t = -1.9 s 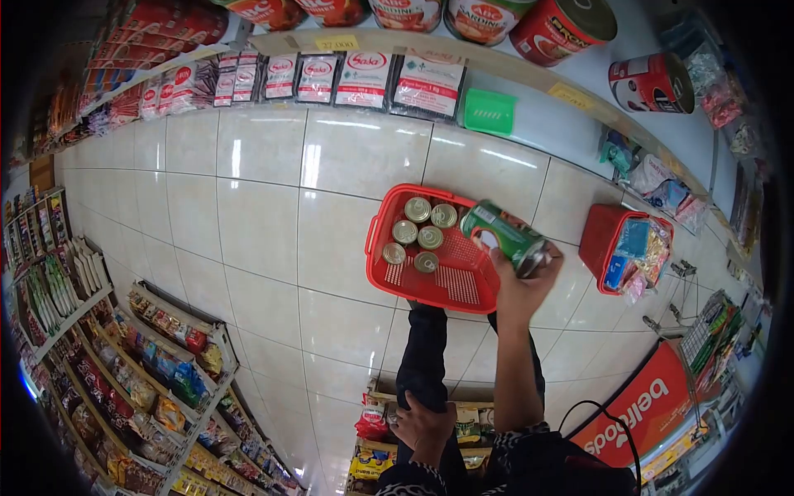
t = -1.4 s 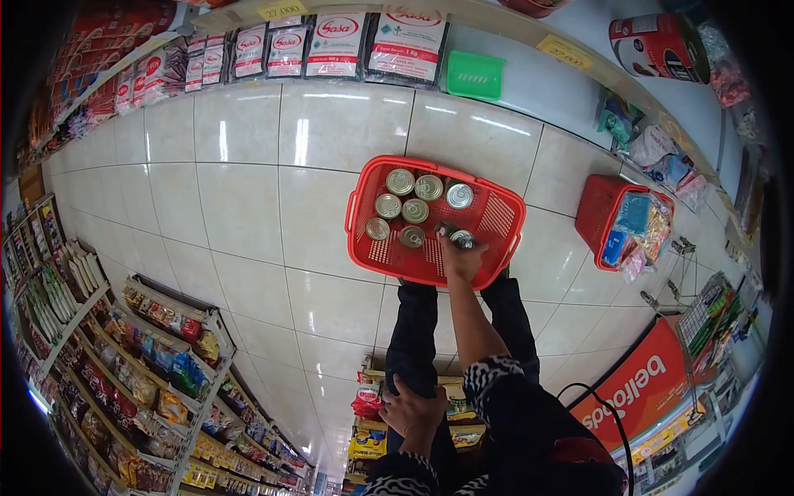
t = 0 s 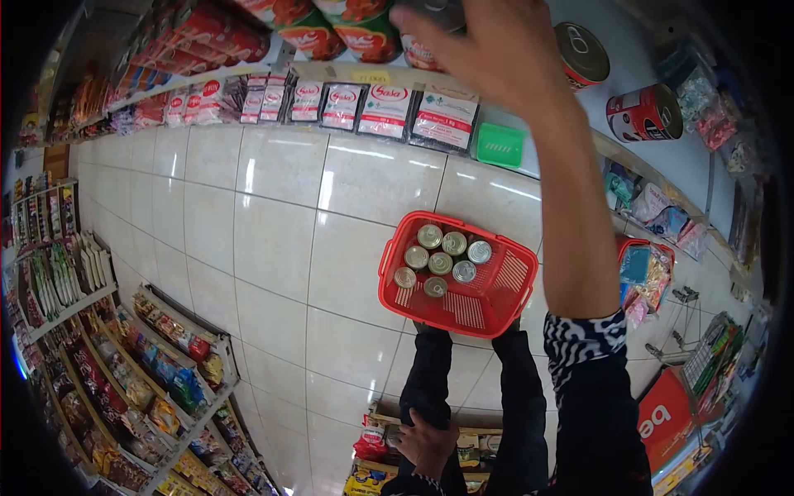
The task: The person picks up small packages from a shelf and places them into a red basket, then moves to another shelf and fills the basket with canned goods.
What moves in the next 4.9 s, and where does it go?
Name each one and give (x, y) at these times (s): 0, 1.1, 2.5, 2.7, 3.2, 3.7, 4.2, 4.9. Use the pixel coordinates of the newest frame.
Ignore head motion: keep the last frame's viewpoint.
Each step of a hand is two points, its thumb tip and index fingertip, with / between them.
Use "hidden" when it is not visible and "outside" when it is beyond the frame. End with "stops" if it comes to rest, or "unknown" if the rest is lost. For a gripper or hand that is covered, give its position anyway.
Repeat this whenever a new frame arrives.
green sardine can: hidden (547, 244) (457, 293) stops
green sardine can: (428, 31) (428, 31) hidden hidden (422, 26) (488, 188) (497, 295) (499, 261)
right hand: (425, 20)/outside (567, 308)/(605, 233) (448, 292)/(470, 281) (461, 272)/(471, 275) (431, 16)/outside (454, 227)/(556, 189) (501, 292)/(507, 295) (497, 258)/(498, 262)

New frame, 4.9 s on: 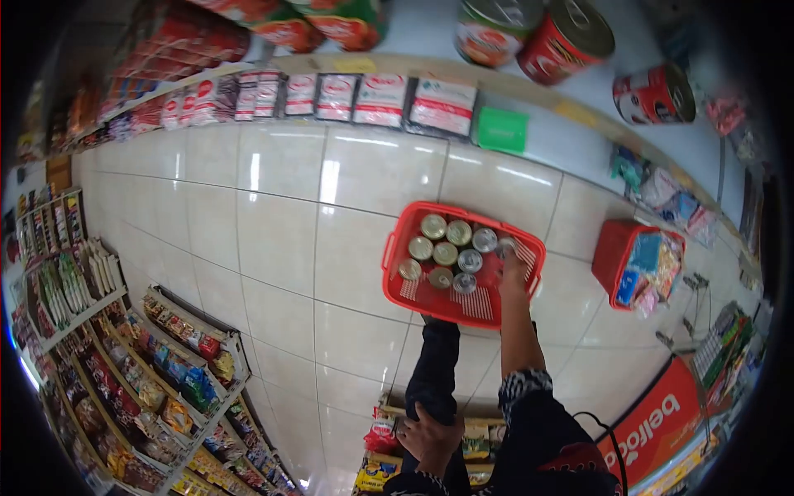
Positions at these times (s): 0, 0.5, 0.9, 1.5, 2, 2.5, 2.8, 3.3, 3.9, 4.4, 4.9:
green ABC sardine can: hidden outside outside (479, 311) (495, 270) stops
green ABC sardine can: (228, 5) (228, 5) hidden hidden hidden hidden hidden hidden (428, 295) (485, 300) (491, 294)
right hand: (504, 246)/(505, 251) (379, 92)/(420, 42) outside (470, 318)/(495, 297) (482, 272)/(503, 285) (493, 257)/(495, 271) (491, 239)/(506, 234) (192, 2)/outside (426, 307)/(447, 274) (480, 310)/(495, 291) (481, 306)/(504, 289)

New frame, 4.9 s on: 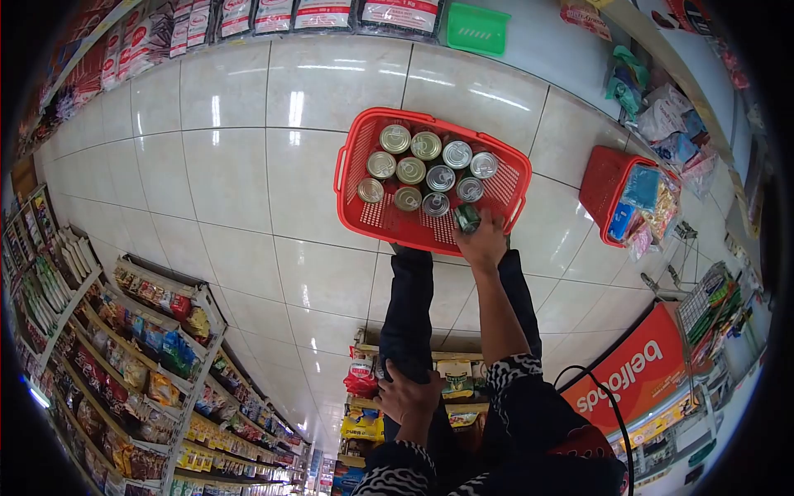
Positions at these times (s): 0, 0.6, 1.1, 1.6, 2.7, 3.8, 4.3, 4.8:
green ABC sardine can: hidden hidden hidden hidden hidden hidden (381, 197) (375, 180)
right hand: (456, 232)/(482, 211) (452, 207)/(469, 192) unknown

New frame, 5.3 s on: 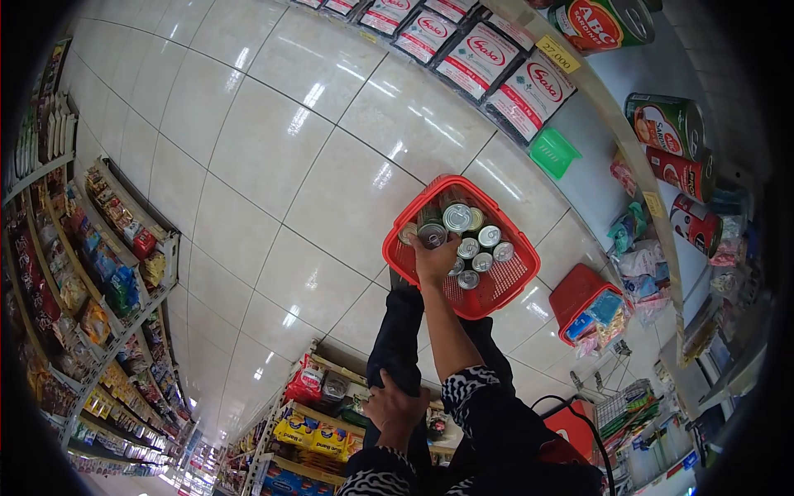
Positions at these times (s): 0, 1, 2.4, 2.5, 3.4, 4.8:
green ABC sardine can: (602, 22) outside (408, 254) stops
green ABC sardine can: outside outside outside outside outside (505, 152)
right hand: (412, 235)/(450, 231) outside (392, 265)/(412, 245) (390, 265)/(411, 244) (510, 220)/(531, 221) (476, 179)/(538, 163)

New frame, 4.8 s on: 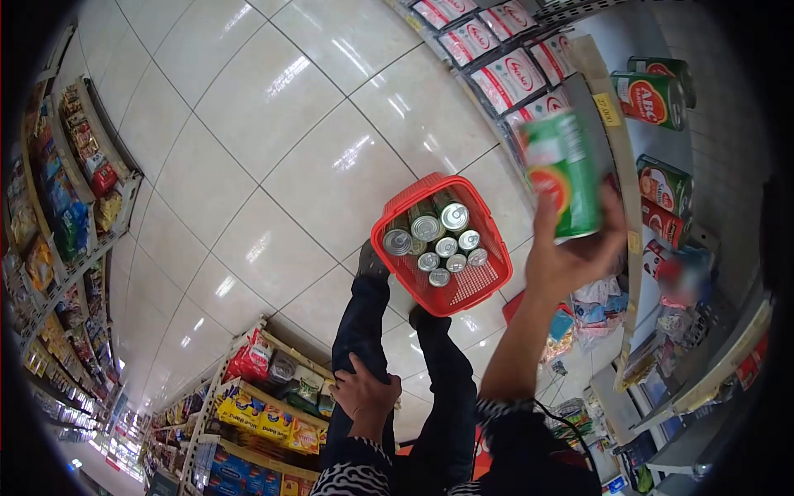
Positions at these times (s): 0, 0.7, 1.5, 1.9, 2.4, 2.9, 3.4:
green ABC sardine can: (561, 174) (466, 236) stops
green ABC sardine can: (648, 99) (648, 99) (648, 99) (648, 99) (581, 167) (516, 222) (478, 311)
right hand: (541, 189)/(594, 192) (459, 234)/(484, 231) (484, 237)/(503, 228) (666, 116)/(698, 126) (651, 83)/(671, 90) (514, 225)/(544, 221) (472, 312)/(499, 308)

